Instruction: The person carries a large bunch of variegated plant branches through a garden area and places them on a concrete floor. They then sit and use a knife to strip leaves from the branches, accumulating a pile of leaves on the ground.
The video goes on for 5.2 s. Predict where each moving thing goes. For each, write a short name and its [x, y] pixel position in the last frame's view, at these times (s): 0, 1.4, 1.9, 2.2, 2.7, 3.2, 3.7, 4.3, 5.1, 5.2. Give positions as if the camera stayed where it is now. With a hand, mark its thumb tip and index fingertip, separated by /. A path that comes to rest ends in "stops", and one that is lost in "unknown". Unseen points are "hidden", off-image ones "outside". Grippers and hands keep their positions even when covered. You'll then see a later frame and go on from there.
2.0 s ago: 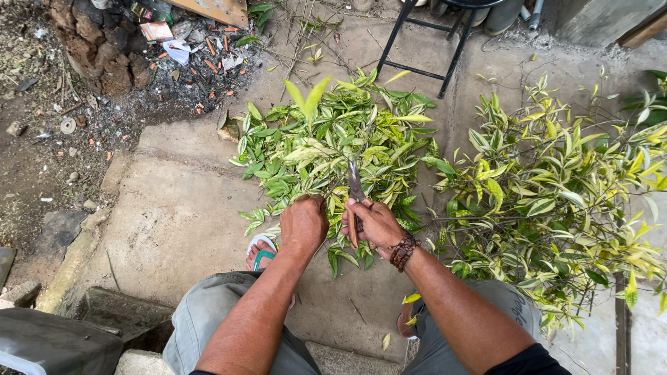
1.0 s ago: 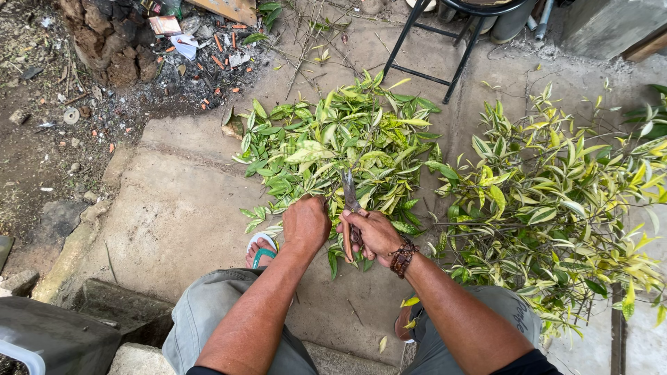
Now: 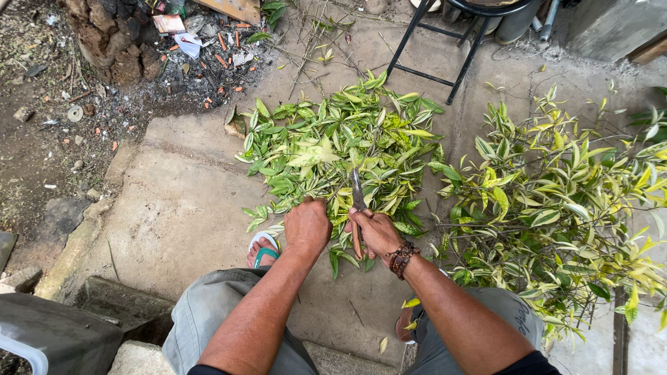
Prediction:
pruning shears with brown handles: [359, 205] [360, 195] [345, 200] [328, 211] [314, 200] [323, 196] [351, 178] [351, 189] [358, 188] [359, 187]
short thin leafy twig: [328, 167] [316, 174] [274, 153] [243, 159] [255, 175] [287, 189] [270, 150] [286, 149] [331, 166] [340, 169]
left hand: [321, 214]/[322, 211] [310, 217]/[311, 211] [278, 189]/[282, 187] [251, 183]/[256, 181] [260, 209]/[267, 210] [292, 220]/[293, 212] [284, 196]/[287, 195] [274, 179]/[276, 179] [302, 189]/[301, 183] [310, 194]/[310, 189]
right hand: [352, 210]/[349, 231] [355, 200]/[352, 217] [339, 212]/[350, 237] [326, 221]/[342, 239] [313, 212]/[324, 228] [321, 208]/[325, 219] [338, 185]/[341, 196] [348, 200]/[363, 218] [363, 198]/[372, 206] [364, 196]/[372, 204]

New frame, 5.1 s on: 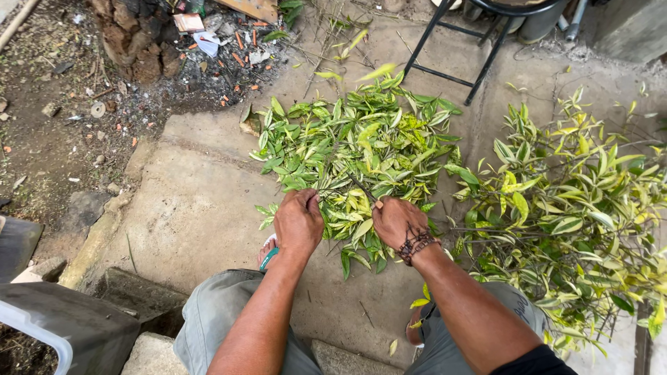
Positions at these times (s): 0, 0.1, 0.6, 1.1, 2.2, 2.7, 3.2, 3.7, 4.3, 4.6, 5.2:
pruning shears with brown handles: [371, 197] [372, 196] [371, 195] [367, 195] [419, 166] [412, 168] [419, 163] [412, 164] [405, 167] [400, 166] [455, 149]
short thin leafy twig: [344, 175] [353, 179] [362, 187] [343, 182] [363, 174] [358, 175] [361, 174] [360, 176] [358, 177] [357, 177] [292, 171]
left hand: [315, 198]/[314, 192] [323, 203]/[322, 197] [339, 215]/[339, 211] [317, 205]/[318, 202] [328, 206]/[330, 202] [326, 207]/[329, 202] [328, 209]/[330, 205] [328, 209]/[331, 205] [327, 210]/[330, 205] [326, 209]/[328, 205] [302, 193]/[307, 191]
right hand: [375, 208]/[384, 216] [376, 205]/[385, 213] [374, 204]/[384, 215] [364, 202]/[378, 218] [415, 171]/[419, 180] [406, 173]/[413, 186] [413, 169]/[419, 188] [407, 170]/[414, 190] [400, 173]/[412, 194] [395, 171]/[405, 192] [441, 154]/[432, 166]

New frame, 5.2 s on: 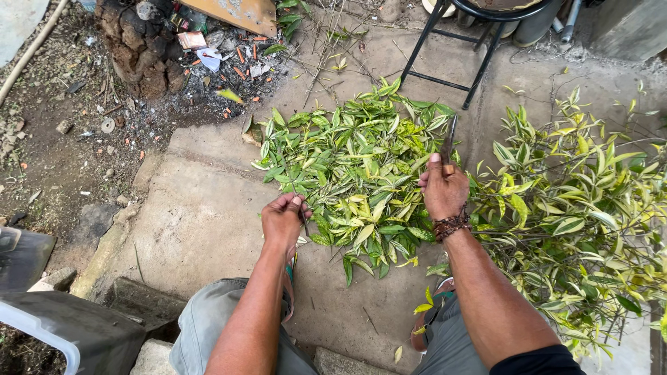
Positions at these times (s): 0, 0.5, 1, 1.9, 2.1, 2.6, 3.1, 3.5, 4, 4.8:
pruning shears with brown handles: [447, 151] [413, 165] [385, 212] [523, 209] [572, 189] [565, 176] [588, 197] [507, 229] [344, 255] [348, 201]
long branch with variegated leaves: hidden hidden hidden hidden hidden [604, 151] [661, 127] [650, 102] [247, 105] [233, 93]
left hand: [299, 198]/[304, 196] [300, 197]/[306, 196] [296, 213]/[299, 219] [423, 234]/[420, 227] [415, 220]/[409, 215] [405, 215]/[397, 208] [385, 225]/[375, 213] [379, 229]/[379, 215] [311, 218]/[318, 211] [288, 203]/[293, 202]
right hand: [433, 156]/[425, 168] [403, 170]/[405, 185] [384, 219]/[401, 234] [505, 215]/[507, 223] [539, 187]/[542, 189] [551, 166]/[550, 166] [559, 193]/[561, 185] [469, 243]/[476, 232] [336, 275]/[340, 254] [350, 209]/[362, 218]

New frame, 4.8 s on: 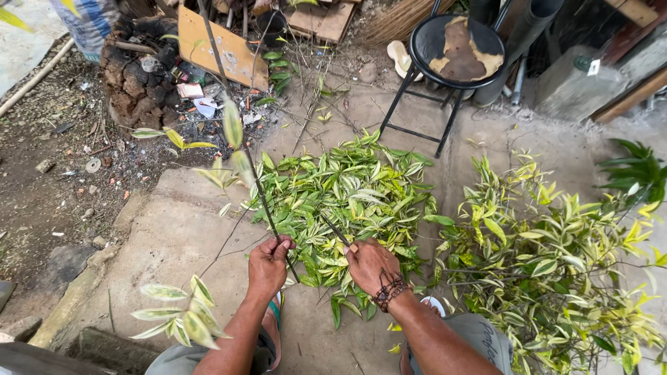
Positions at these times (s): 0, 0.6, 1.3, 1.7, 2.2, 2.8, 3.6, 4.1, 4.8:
pruning shears with brown handles: [344, 240] [338, 244] [336, 239] [324, 261] [343, 270] [343, 263] [364, 242] [363, 240] [360, 238]
long branch with variegated leaves: [240, 141] [241, 153] [261, 156] [320, 153] [371, 157] [385, 157] [369, 158] [381, 158] [375, 156]
left hand: [286, 242]/[291, 241] [280, 245]/[284, 246] [285, 247]/[289, 246] [318, 250]/[320, 253] [340, 255]/[342, 252] [349, 256]/[348, 259] [353, 260]/[356, 263] [352, 265]/[358, 267] [352, 264]/[355, 269]
right hand: [347, 247]/[357, 257] [342, 253]/[347, 248] [335, 247]/[347, 259] [323, 274]/[339, 296] [340, 281]/[349, 299] [341, 275]/[346, 292] [359, 252]/[370, 273] [360, 249]/[359, 265] [356, 246]/[358, 268]

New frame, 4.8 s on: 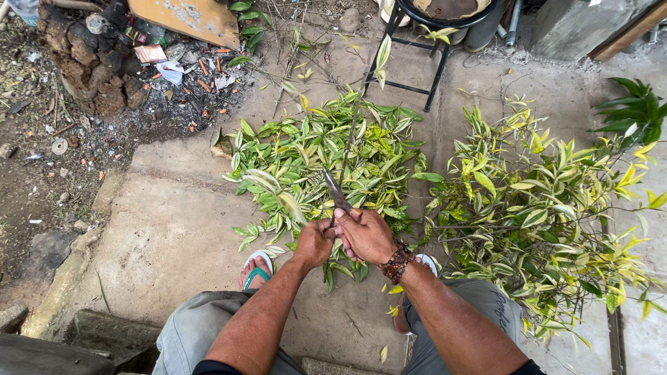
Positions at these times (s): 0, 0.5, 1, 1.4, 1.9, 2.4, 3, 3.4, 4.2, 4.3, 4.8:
pruning shears with brown handles: [342, 202] [348, 197] [355, 191] [358, 189] [360, 182] [372, 173] [386, 161] [385, 160] [382, 168] [382, 168] [353, 197]
long branch with variegated leaves: [355, 112] [366, 117] [372, 120] [383, 120] [385, 119] [387, 119] [415, 126] [406, 124] [327, 120] [317, 119] [250, 99]
left hand: [339, 229]/[342, 234] [329, 227]/[330, 228] [325, 228]/[324, 227] [326, 230]/[325, 229] [325, 232]/[325, 231] [324, 233]/[324, 233] [324, 239]/[324, 239] [324, 239]/[324, 239] [312, 223]/[314, 237] [311, 218]/[313, 235] [284, 197]/[289, 217]
right hand: [339, 212]/[342, 234] [343, 208]/[349, 226] [350, 202]/[350, 220] [354, 198]/[351, 217] [354, 191]/[355, 214] [363, 183]/[360, 200] [379, 170]/[370, 187] [378, 169]/[373, 191] [373, 177]/[382, 207] [373, 177]/[380, 202] [351, 205]/[368, 221]

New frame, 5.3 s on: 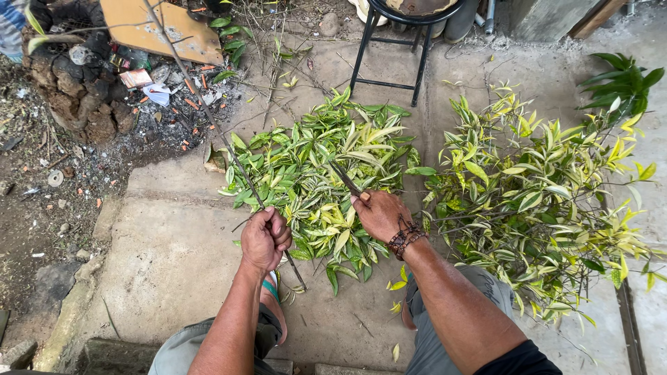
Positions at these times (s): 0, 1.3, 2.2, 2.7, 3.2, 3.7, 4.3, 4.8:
long branch with variegated leaves: [208, 115] [203, 114] [197, 118] [194, 122] [206, 121] [207, 120] [216, 118] [219, 120]
right hand: [353, 197]/[367, 210] [351, 192]/[359, 198] [353, 192]/[362, 196] [358, 189]/[368, 194] [360, 187]/[370, 195] [359, 189]/[371, 198] stops

